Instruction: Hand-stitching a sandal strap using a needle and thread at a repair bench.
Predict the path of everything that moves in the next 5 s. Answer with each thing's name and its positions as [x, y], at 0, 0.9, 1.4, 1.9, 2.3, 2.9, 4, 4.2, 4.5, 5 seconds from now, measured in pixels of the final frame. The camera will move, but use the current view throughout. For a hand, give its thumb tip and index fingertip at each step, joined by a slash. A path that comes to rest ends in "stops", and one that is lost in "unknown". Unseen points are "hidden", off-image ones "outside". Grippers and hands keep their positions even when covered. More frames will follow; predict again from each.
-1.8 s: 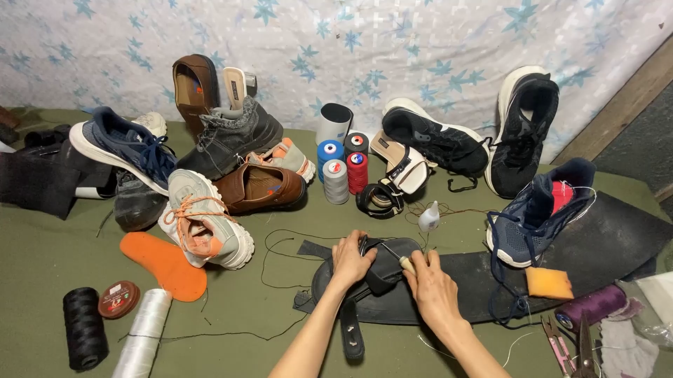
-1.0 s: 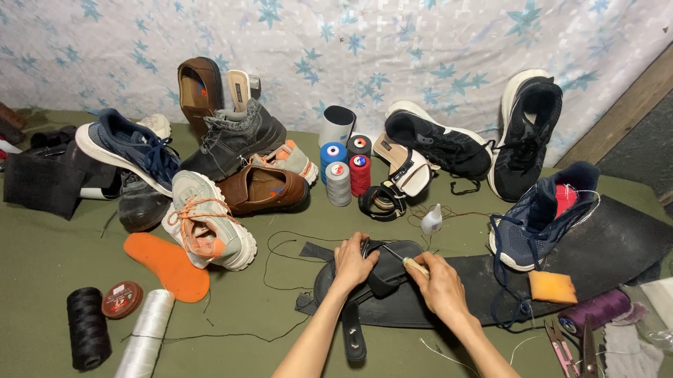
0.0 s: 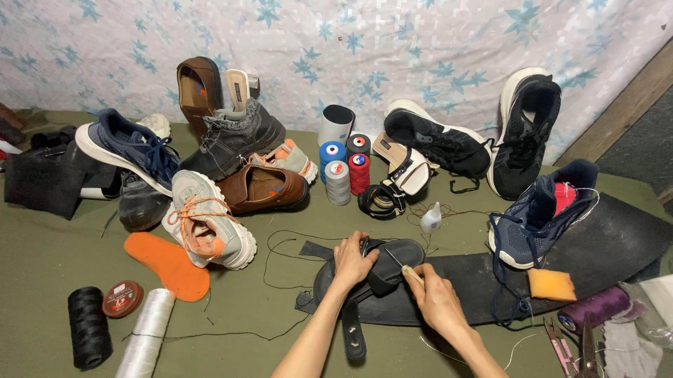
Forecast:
black strap sandal: [372, 270] [371, 272] [374, 277] [370, 279] [374, 290] [379, 287] [371, 282] [366, 278] [368, 277] [363, 275]
wooden-handled awl: [411, 275] [411, 287] [430, 302] [429, 312] [460, 320] [461, 331] [494, 299] stops
left hand: [376, 252]/[368, 239] [373, 258]/[363, 242] [373, 267]/[367, 249] [366, 268]/[361, 261] [372, 297]/[367, 291] [379, 292]/[375, 280] [370, 292]/[363, 284] [366, 287]/[359, 278] [367, 283]/[361, 276] [356, 277]/[347, 268]
right hand: [408, 275]/[413, 280] [411, 288]/[408, 295] [431, 306]/[430, 307] [432, 324]/[429, 302] [466, 331]/[457, 309] [473, 322]/[457, 356] [385, 290]/[386, 283] [379, 289]/[382, 279] [384, 278]/[384, 280] [390, 276]/[382, 276]

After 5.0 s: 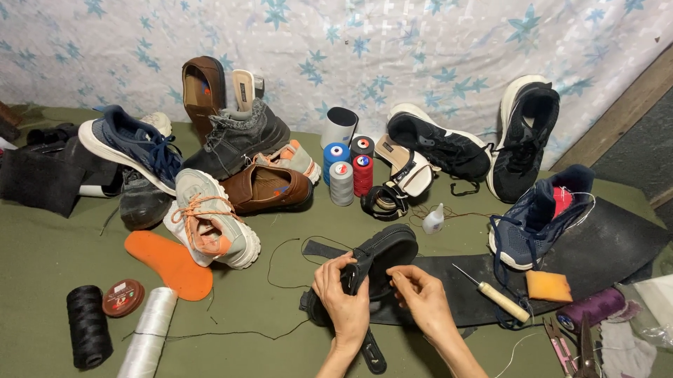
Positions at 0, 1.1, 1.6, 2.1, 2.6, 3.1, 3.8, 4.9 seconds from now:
black strap sandal: [370, 273] [378, 281] [387, 297] [389, 297] [389, 298] [388, 301] [386, 296] [392, 298]
black stitching thread: [388, 276] [395, 278] [411, 278] [421, 259] [420, 257] [416, 259] [411, 262] [396, 255]
left hand: [363, 276]/[355, 266] [384, 283]/[378, 279] [398, 302]/[403, 289] [397, 309]/[406, 290] [404, 304]/[408, 292] [407, 310]/[412, 295] [409, 315]/[408, 289] [378, 250]/[382, 258]
right hand: [396, 275]/[387, 275] [398, 284]/[407, 299] [414, 285]/[419, 284] [432, 265]/[434, 270] [427, 264]/[428, 257] [424, 260]/[428, 268] [416, 263]/[417, 274] [419, 272]/[411, 271]

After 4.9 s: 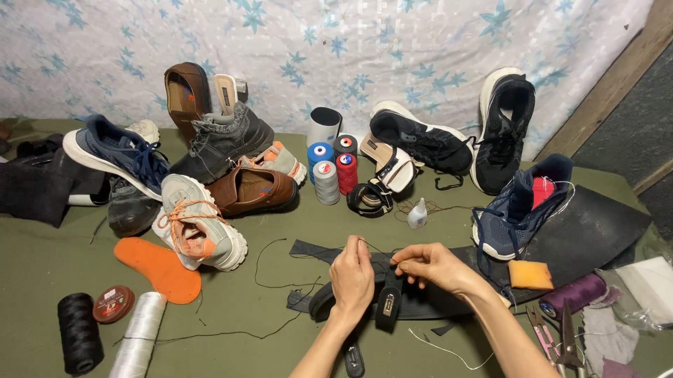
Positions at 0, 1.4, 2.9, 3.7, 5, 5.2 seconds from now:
black stitching thread: [377, 250] [370, 279] [364, 259] [359, 254] [361, 253] [358, 247]
left hand: [359, 246]/[363, 253] [357, 276]/[369, 282] [349, 250]/[357, 259] [345, 245]/[353, 257] [348, 244]/[355, 253] [344, 238]/[351, 249]
right hand: [400, 266]/[393, 265] [404, 298]/[409, 301] [399, 288]/[404, 289] [397, 279]/[395, 281] [393, 280]/[395, 282] [393, 273]/[397, 278]

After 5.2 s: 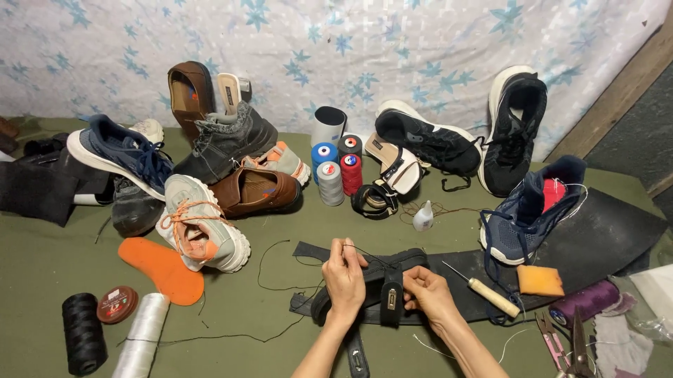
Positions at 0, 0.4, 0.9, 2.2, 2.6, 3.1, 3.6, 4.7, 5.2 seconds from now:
left hand: [348, 243]/[355, 253] [347, 241]/[354, 254] [351, 248]/[358, 255] [353, 252]/[360, 258] [354, 251]/[361, 260] [353, 249]/[360, 257] [349, 240]/[356, 251] [328, 238]/[318, 217] [352, 257]/[348, 252]
right hand: [398, 277]/[402, 282] [399, 278]/[397, 280] [404, 286]/[406, 288] [404, 280]/[402, 286] [406, 284]/[397, 284] [406, 282]/[403, 277] [404, 284]/[408, 278] [399, 260]/[400, 252] [396, 261]/[395, 267]

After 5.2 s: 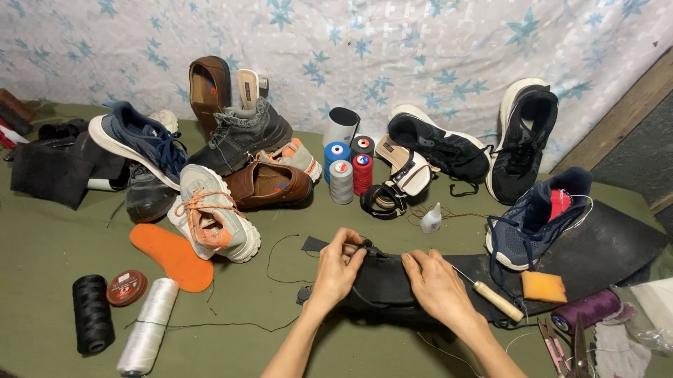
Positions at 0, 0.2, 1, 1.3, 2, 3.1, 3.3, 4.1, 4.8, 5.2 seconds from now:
black stitching thread: [370, 250] [375, 255] [376, 262] [377, 265] [371, 279] [367, 309] [370, 283] [381, 271] [388, 262] [384, 267]
left hand: [362, 251]/[359, 246] [362, 248]/[376, 255] [377, 262]/[377, 263] [377, 268]/[377, 269] [371, 287]/[372, 279] [364, 312]/[362, 316] [370, 289]/[367, 277] [367, 285]/[372, 273] [385, 252]/[379, 259] [376, 272]/[373, 269]
right hand: [406, 256]/[404, 264] [405, 259]/[403, 263] [404, 262]/[402, 264] [403, 260]/[403, 262] [403, 259]/[403, 259] [395, 264]/[401, 253] [392, 265]/[400, 250] [411, 277]/[394, 268] [418, 269]/[400, 268] [416, 268]/[401, 268]

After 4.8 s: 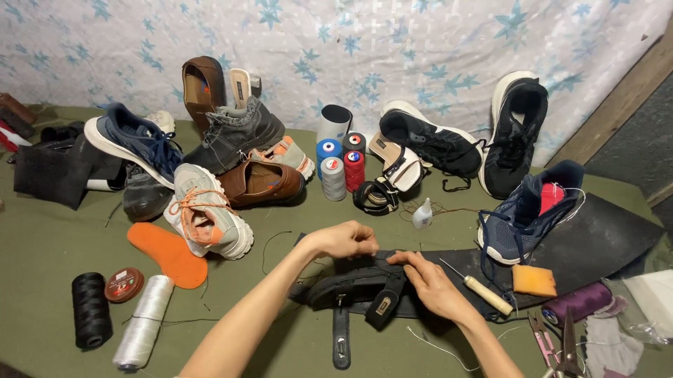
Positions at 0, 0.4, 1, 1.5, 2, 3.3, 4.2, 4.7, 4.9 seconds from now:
black stitching thread: [379, 257] [375, 263] [390, 231] [374, 213] [382, 201] [388, 232] stops
left hand: [375, 248]/[369, 255] [367, 267]/[364, 264] [383, 201]/[403, 194] [351, 120]/[368, 97] [365, 77]/[373, 47] [398, 287]/[384, 261] [389, 297]/[388, 280] [396, 283]/[394, 281] [397, 282]/[394, 281]
right hand: [407, 264]/[390, 263] [405, 263]/[391, 264] [394, 267]/[395, 275] [393, 273]/[393, 274] [392, 270]/[387, 272] [408, 229]/[410, 237] [400, 240]/[397, 248] [414, 226]/[409, 230] [409, 226]/[405, 229]

